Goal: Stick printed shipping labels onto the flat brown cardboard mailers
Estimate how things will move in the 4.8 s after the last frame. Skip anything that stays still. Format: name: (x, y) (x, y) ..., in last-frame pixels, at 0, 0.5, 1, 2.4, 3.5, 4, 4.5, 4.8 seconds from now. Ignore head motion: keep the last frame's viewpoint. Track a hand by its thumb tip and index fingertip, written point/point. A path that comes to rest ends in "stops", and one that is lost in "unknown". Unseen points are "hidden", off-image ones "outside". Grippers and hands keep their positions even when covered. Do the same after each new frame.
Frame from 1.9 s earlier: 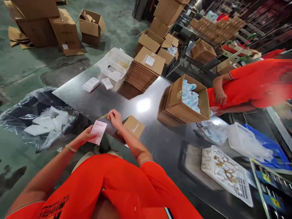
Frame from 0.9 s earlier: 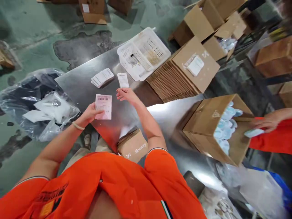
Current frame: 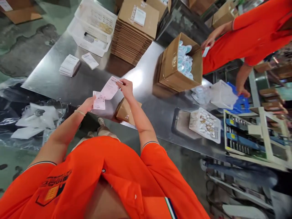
strip of printed shipping labels: (99, 101) (101, 103) (101, 101) (100, 96) (111, 112) (115, 125) (114, 128) (108, 128)
white printed header slip: (111, 87) (109, 84) (106, 76) (100, 42) hidden hidden hidden hidden
left hand: (99, 93)/(98, 97) (106, 91)/(103, 93) (102, 83)/(101, 84) (97, 86)/(92, 85) (113, 121)/(111, 119) (119, 131)/(117, 128) (121, 129)/(120, 126) (111, 133)/(110, 130)
right hand: (113, 81)/(116, 84) (111, 76)/(114, 80) (106, 66)/(110, 71) (103, 49)/(103, 53) (111, 117)/(115, 112) (122, 118)/(121, 120) (117, 121)/(116, 123) (136, 112)/(135, 117)

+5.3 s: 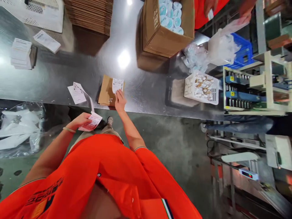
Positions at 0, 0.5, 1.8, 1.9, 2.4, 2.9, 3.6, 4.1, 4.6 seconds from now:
strip of printed shipping labels: (90, 118) (93, 114) (85, 114) (83, 114) (92, 121) (109, 116) (107, 118) (109, 112) (109, 111)
flat brown cardboard mailer: hidden hidden (115, 92) (115, 92) (115, 92) (115, 92) (112, 92) (149, 94) (149, 94)
white shipping label: (118, 86) hidden (149, 92) stops
left hand: (93, 124)/(94, 122) (96, 118)/(99, 113) (88, 118)/(87, 111) (84, 120)/(82, 114) (91, 120)/(88, 109) (113, 118)/(113, 110) (110, 121)/(109, 117) (111, 114)/(110, 110) (113, 116)/(110, 112)

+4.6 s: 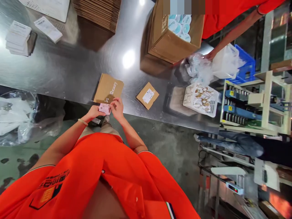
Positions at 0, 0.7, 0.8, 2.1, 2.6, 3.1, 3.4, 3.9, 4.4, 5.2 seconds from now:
strip of printed shipping labels: (104, 109) (94, 121) (93, 122) (93, 119) (99, 112) (102, 112) (96, 119) (96, 108) (99, 115) (100, 115)
flat brown cardboard mailer: hidden hidden hidden (108, 89) (108, 89) (108, 89) (108, 89) (110, 89) (122, 92) (146, 97)
white shipping label: hidden (109, 92) (108, 93) (148, 98) (148, 98) (148, 98) (148, 98) (148, 98) hidden hidden
white shipping label: hidden hidden hidden hidden hidden (107, 95) (108, 91) (109, 90) (122, 92) (146, 97)
right hand: (109, 104)/(110, 105) (114, 86)/(117, 80) (110, 88)/(113, 80) (94, 118)/(98, 117) (100, 112)/(101, 111) (115, 88)/(115, 88) (113, 87)/(116, 80) (118, 93)/(122, 90) unknown

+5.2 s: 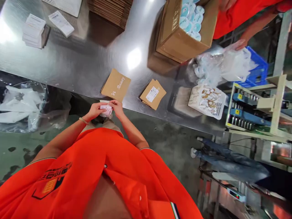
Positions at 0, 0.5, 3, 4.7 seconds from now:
right hand: (107, 102)/(109, 103) (108, 110)/(109, 107) (106, 116)/(108, 115) (111, 86)/(114, 80)

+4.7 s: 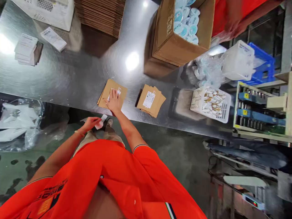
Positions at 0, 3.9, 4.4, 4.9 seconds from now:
strip of printed shipping labels: (100, 122) (100, 126) (107, 116) (110, 115)
right hand: (107, 97)/(110, 89) (103, 126)/(105, 124) (107, 113)/(109, 111) (116, 103)/(116, 103)

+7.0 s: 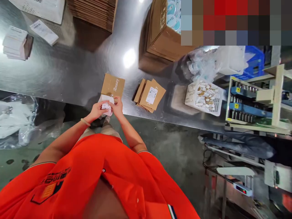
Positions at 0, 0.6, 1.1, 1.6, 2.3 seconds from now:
strip of printed shipping labels: (107, 106) (111, 107) (108, 112) (105, 109) (112, 106)
flat brown cardboard mailer: (113, 87) (113, 87) (113, 87) (113, 87) (133, 88)
white shipping label: hidden hidden (111, 95) (115, 89) (129, 90)
right hand: (106, 100)/(111, 100) (116, 101)/(114, 102) (117, 84)/(116, 84) (104, 90)/(109, 83) (134, 94)/(139, 90)

